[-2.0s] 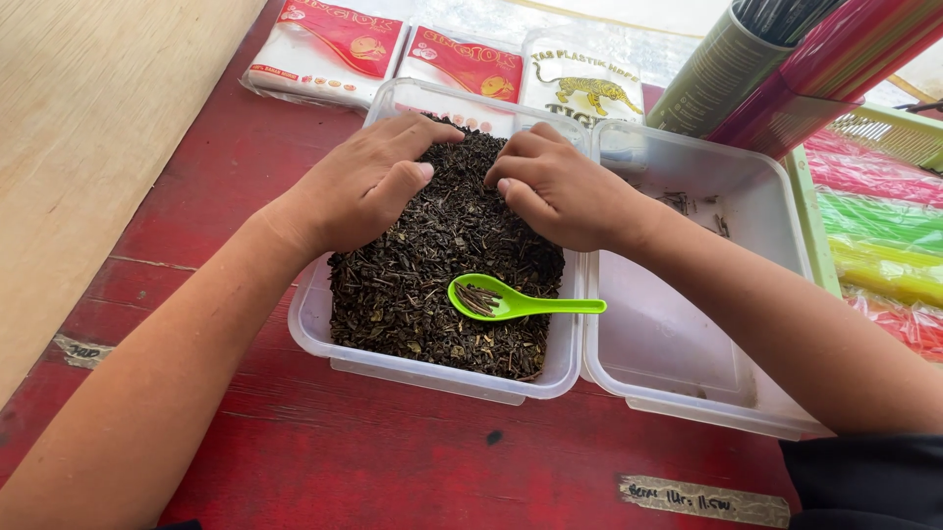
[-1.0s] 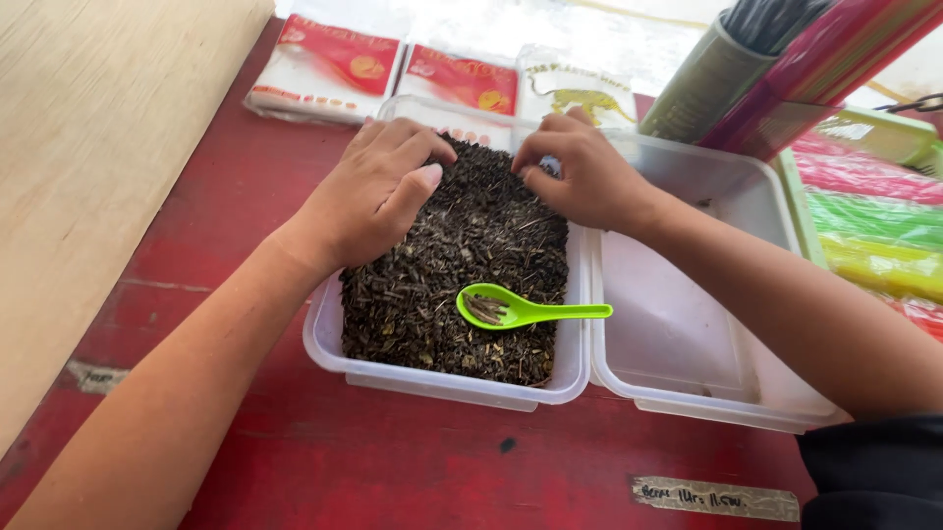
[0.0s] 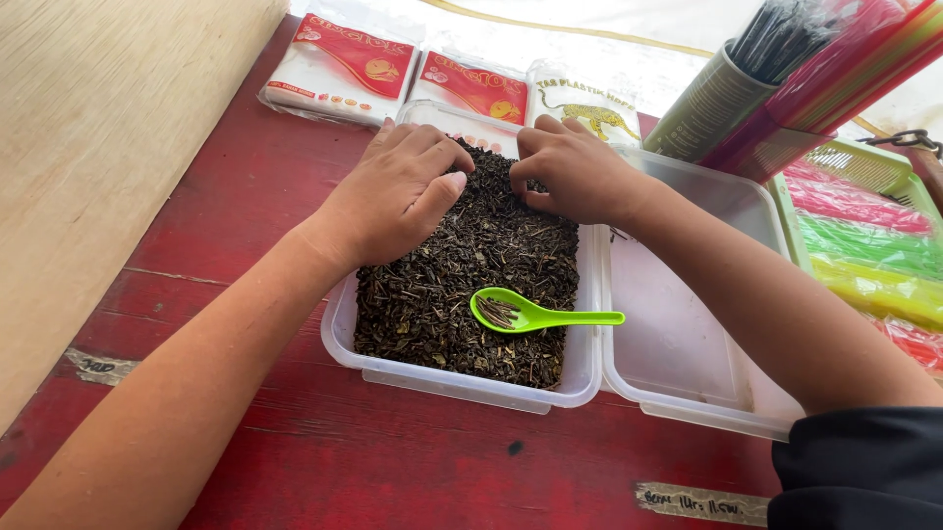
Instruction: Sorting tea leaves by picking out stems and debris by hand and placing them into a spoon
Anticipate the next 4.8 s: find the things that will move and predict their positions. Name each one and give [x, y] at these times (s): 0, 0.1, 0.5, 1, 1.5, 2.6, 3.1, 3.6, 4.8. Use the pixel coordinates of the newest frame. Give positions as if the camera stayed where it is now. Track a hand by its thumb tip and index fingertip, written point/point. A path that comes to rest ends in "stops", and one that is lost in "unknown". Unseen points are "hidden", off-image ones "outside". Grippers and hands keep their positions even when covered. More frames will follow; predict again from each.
thin brown tea stem: hidden hidden hidden hidden [656, 297] [678, 409] [644, 320] hidden hidden
left hand: [465, 179]/[468, 172] [466, 180]/[468, 173] [467, 180]/[467, 176] [469, 186]/[465, 181] [533, 262]/[524, 253] [671, 402]/[650, 401] [591, 314]/[577, 308] [581, 309]/[570, 300] [531, 183]/[525, 177]
right hand: [524, 201]/[528, 195] [523, 199]/[529, 193] [536, 175]/[538, 169] [567, 192]/[566, 192] [661, 304]/[675, 307] [695, 407]/[701, 412] [650, 322]/[666, 322] [643, 325]/[660, 321] [564, 172]/[564, 170]

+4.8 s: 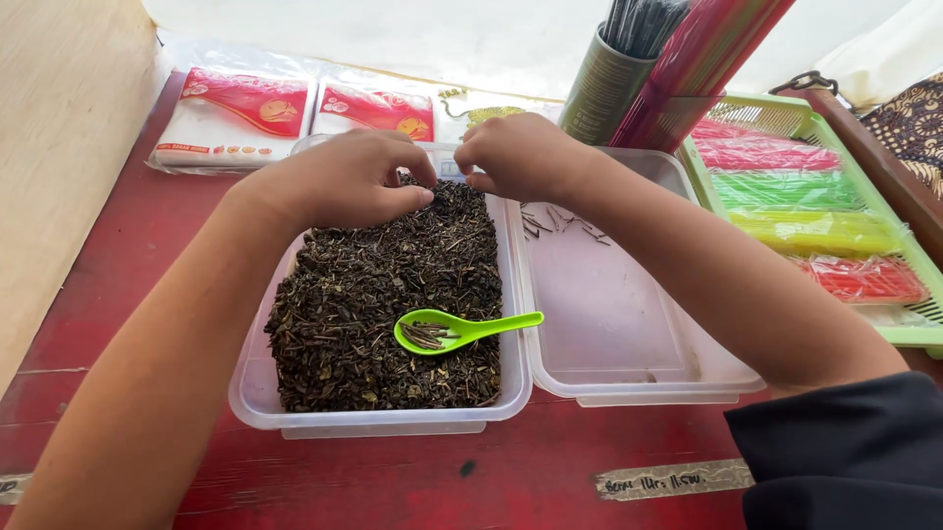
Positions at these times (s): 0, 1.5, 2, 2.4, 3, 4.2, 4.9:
left hand: [426, 198]/[425, 193] [419, 185]/[433, 178] [445, 192]/[445, 192] [425, 174]/[415, 180] [393, 187]/[370, 191] [420, 204]/[411, 208] [402, 190]/[400, 195]
right hand: [472, 178]/[472, 176] [449, 180]/[455, 177] [460, 181]/[458, 179] [436, 165]/[444, 173] [437, 199]/[431, 205] [444, 181]/[430, 175] [453, 179]/[437, 182]

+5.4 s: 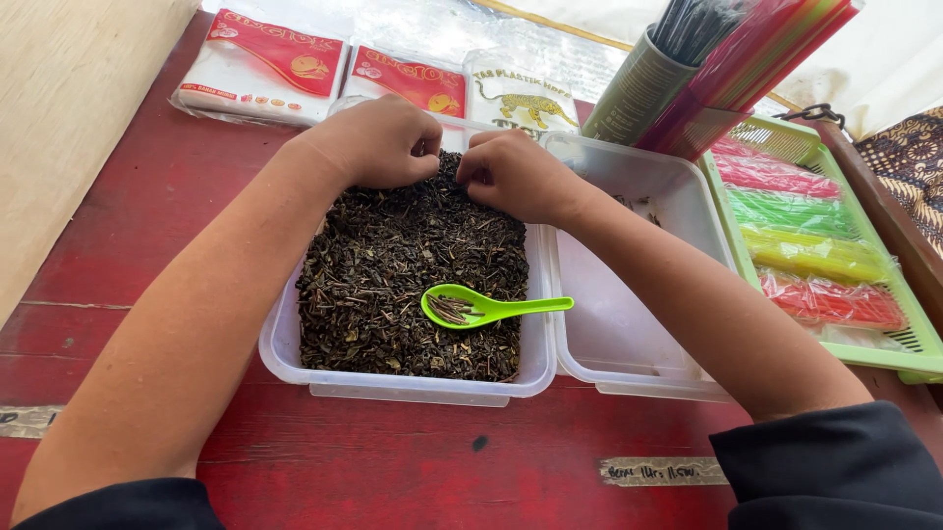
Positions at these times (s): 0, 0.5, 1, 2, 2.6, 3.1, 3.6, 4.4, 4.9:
thin brown tea stem: hidden hidden hidden [459, 152] [532, 238] [568, 297] [562, 292] [567, 300] hidden
left hand: [428, 163]/[423, 169] [426, 165]/[421, 171] [426, 164]/[420, 171] [453, 152]/[443, 158] [532, 226]/[520, 229] [561, 296]/[547, 295] [545, 295]/[523, 293] [548, 298]/[522, 291] [542, 245]/[511, 245]
right hand: [473, 185]/[462, 191] [474, 193]/[472, 197] [471, 190]/[474, 192] [473, 154]/[465, 152] [583, 284]/[573, 280] [577, 294]/[576, 294] [574, 296]/[570, 296] [577, 303]/[578, 308] [569, 307]/[569, 316]

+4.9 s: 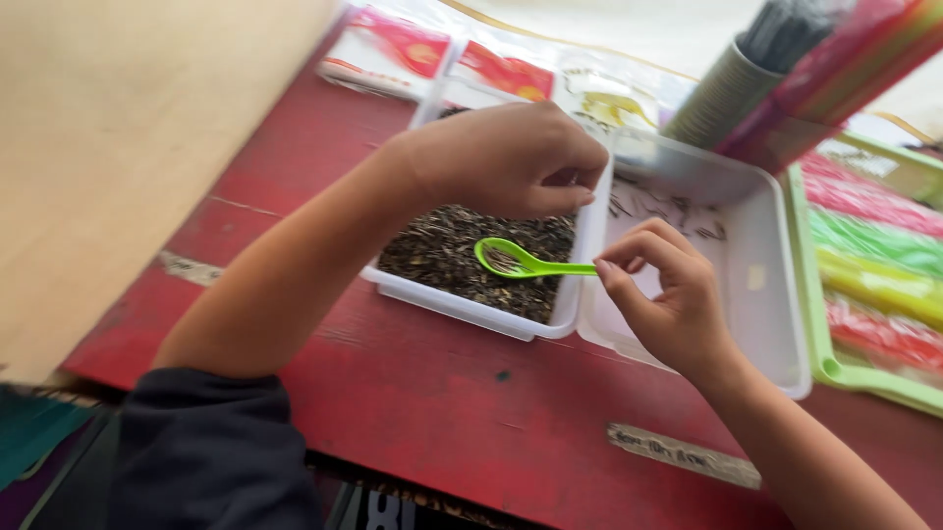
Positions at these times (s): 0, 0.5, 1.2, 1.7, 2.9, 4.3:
left hand: [582, 198]/[556, 195] [460, 134]/[443, 150] [420, 136]/[411, 147] [444, 154]/[438, 159] [448, 151]/[445, 151] [446, 160]/[437, 162]
right hand: [601, 262]/[600, 270] [591, 269]/[588, 266] [588, 276]/[587, 272] [594, 235]/[593, 213] [490, 183]/[486, 179] [545, 187]/[541, 188]

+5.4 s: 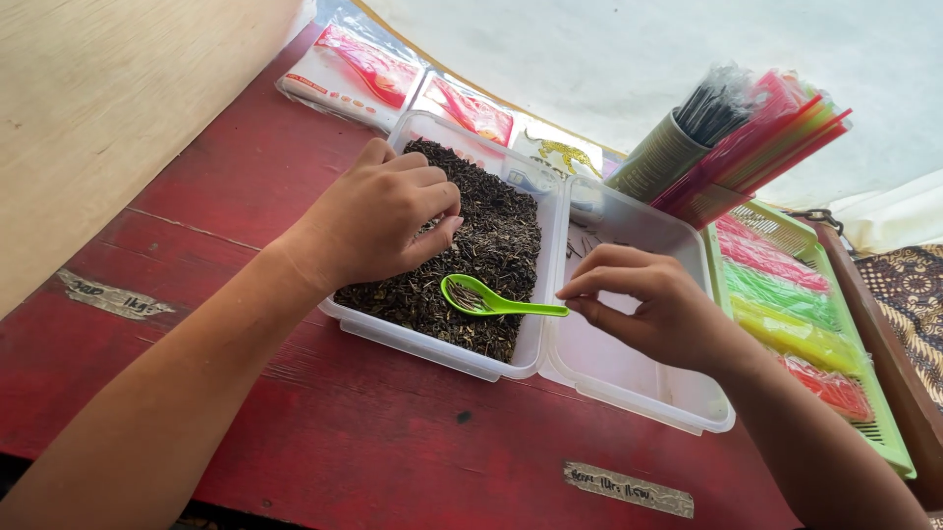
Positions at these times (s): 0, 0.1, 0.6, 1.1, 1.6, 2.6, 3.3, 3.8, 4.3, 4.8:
left hand: [455, 219]/[435, 219] [453, 216]/[433, 217] [446, 218]/[432, 215] [453, 229]/[440, 224] [456, 229]/[441, 225] [447, 221]/[433, 221] [469, 253]/[452, 251] [465, 252]/[449, 252] [444, 230]/[426, 230] [432, 227]/[418, 224]
right hand: [569, 300]/[562, 306] [563, 286]/[558, 288] [490, 200]/[489, 200] [480, 209]/[482, 199] [478, 212]/[477, 199] [542, 260]/[535, 257] [578, 294]/[579, 296] [573, 297]/[574, 303] [561, 253]/[568, 254] [472, 205]/[474, 198]

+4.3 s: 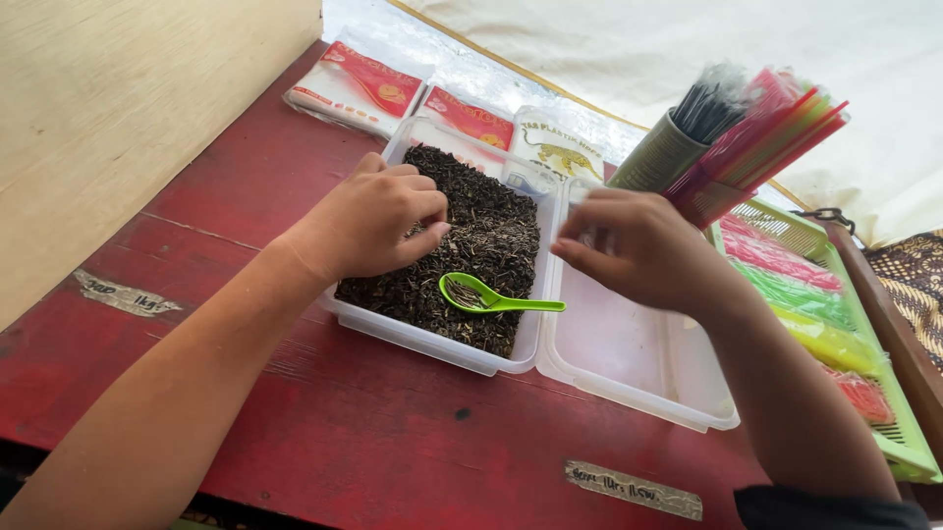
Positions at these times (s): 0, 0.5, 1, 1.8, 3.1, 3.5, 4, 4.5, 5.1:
thin brown tea stem: hidden hidden hidden hidden hidden hidden hidden [475, 195] [528, 256]
left hand: [443, 227]/[425, 228] [432, 226]/[419, 224] [433, 227]/[417, 227] [431, 227]/[416, 228] [431, 226]/[416, 230] [432, 226]/[417, 228] [432, 228]/[418, 229] [432, 226]/[420, 226] [526, 265]/[531, 273]
right hand: [557, 246]/[564, 247] [473, 206]/[475, 200] [472, 213]/[475, 208] [490, 195]/[483, 191] [493, 197]/[498, 188] [496, 178]/[492, 183] [474, 219]/[476, 223] [481, 193]/[479, 191] [533, 257]/[534, 245]

